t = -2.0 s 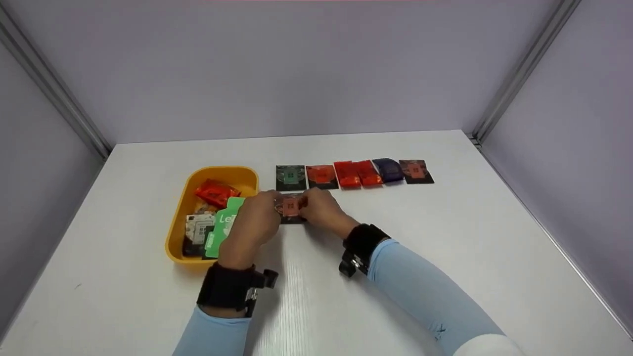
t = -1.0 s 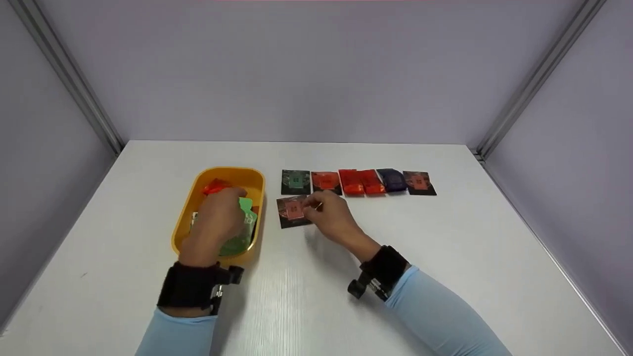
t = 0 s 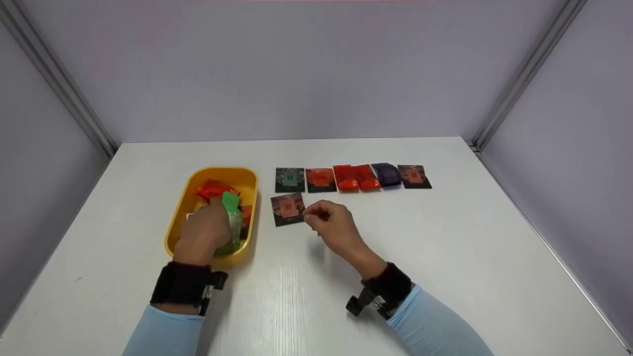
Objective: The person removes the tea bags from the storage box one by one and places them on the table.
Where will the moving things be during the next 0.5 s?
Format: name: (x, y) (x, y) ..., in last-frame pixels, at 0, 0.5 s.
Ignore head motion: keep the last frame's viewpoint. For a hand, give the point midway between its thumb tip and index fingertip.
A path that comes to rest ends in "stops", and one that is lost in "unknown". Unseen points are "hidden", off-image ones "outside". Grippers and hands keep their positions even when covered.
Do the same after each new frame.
green bottle-shaped pouch: (231, 222) (251, 184)
left hand: (218, 212) (239, 185)

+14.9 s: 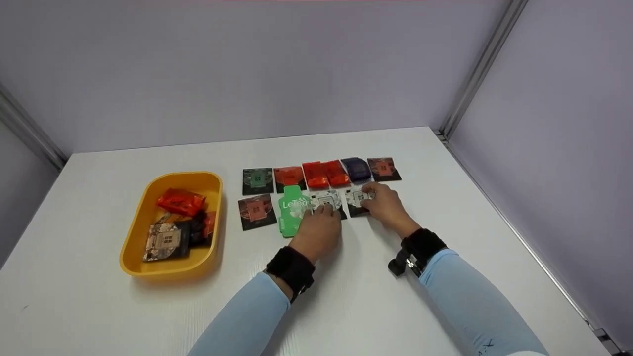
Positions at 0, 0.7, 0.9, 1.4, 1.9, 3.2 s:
beige and black square tea bag: (167, 240) (167, 240) (167, 240) hidden hidden (263, 215)
left hand: (333, 220) (332, 219) (326, 212) (219, 206) (179, 243) (254, 207)
right hand: (361, 196) (358, 193) (347, 186) (303, 202) (295, 210) (295, 208)

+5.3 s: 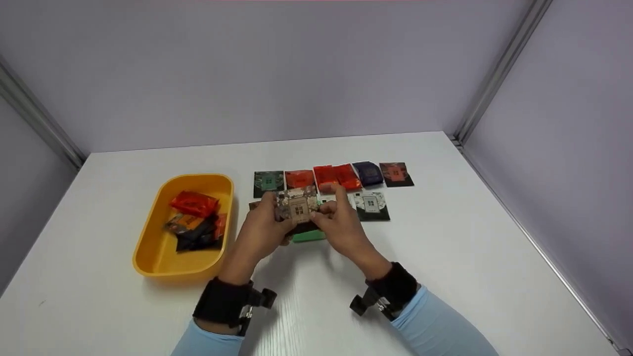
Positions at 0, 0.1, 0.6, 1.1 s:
beige and black square tea bag: (299, 210) (298, 210) (339, 199) (400, 197)
left hand: (287, 211) (287, 209) (299, 217) (301, 223)
right hand: (312, 203) (311, 202) (345, 195) (406, 191)

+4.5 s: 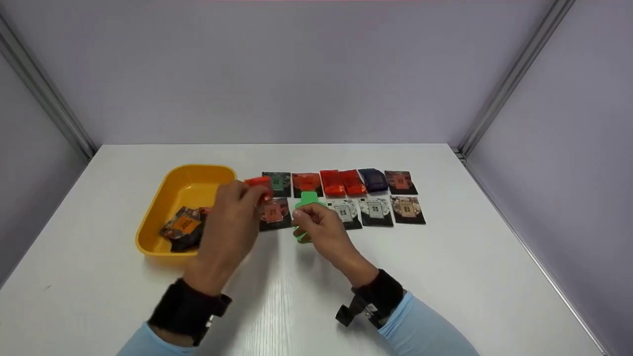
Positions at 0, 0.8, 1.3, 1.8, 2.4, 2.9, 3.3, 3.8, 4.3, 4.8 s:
shiny red tea packet: (259, 187) (278, 228) (269, 253) (268, 253) (264, 254) stops
orange and black square tea bag: (184, 225) (184, 225) (184, 225) (184, 225) (184, 225) (190, 217) (194, 211) (199, 204) (254, 199) (294, 213)
left hand: (258, 196) (276, 228) (265, 253) (272, 256) (264, 236) (199, 221) (194, 234) (191, 207) (244, 197) (284, 204)
right hand: (292, 214) (287, 230) (292, 228) (295, 223) (297, 221) (295, 221) (296, 222) (295, 223) (294, 214) (301, 206)

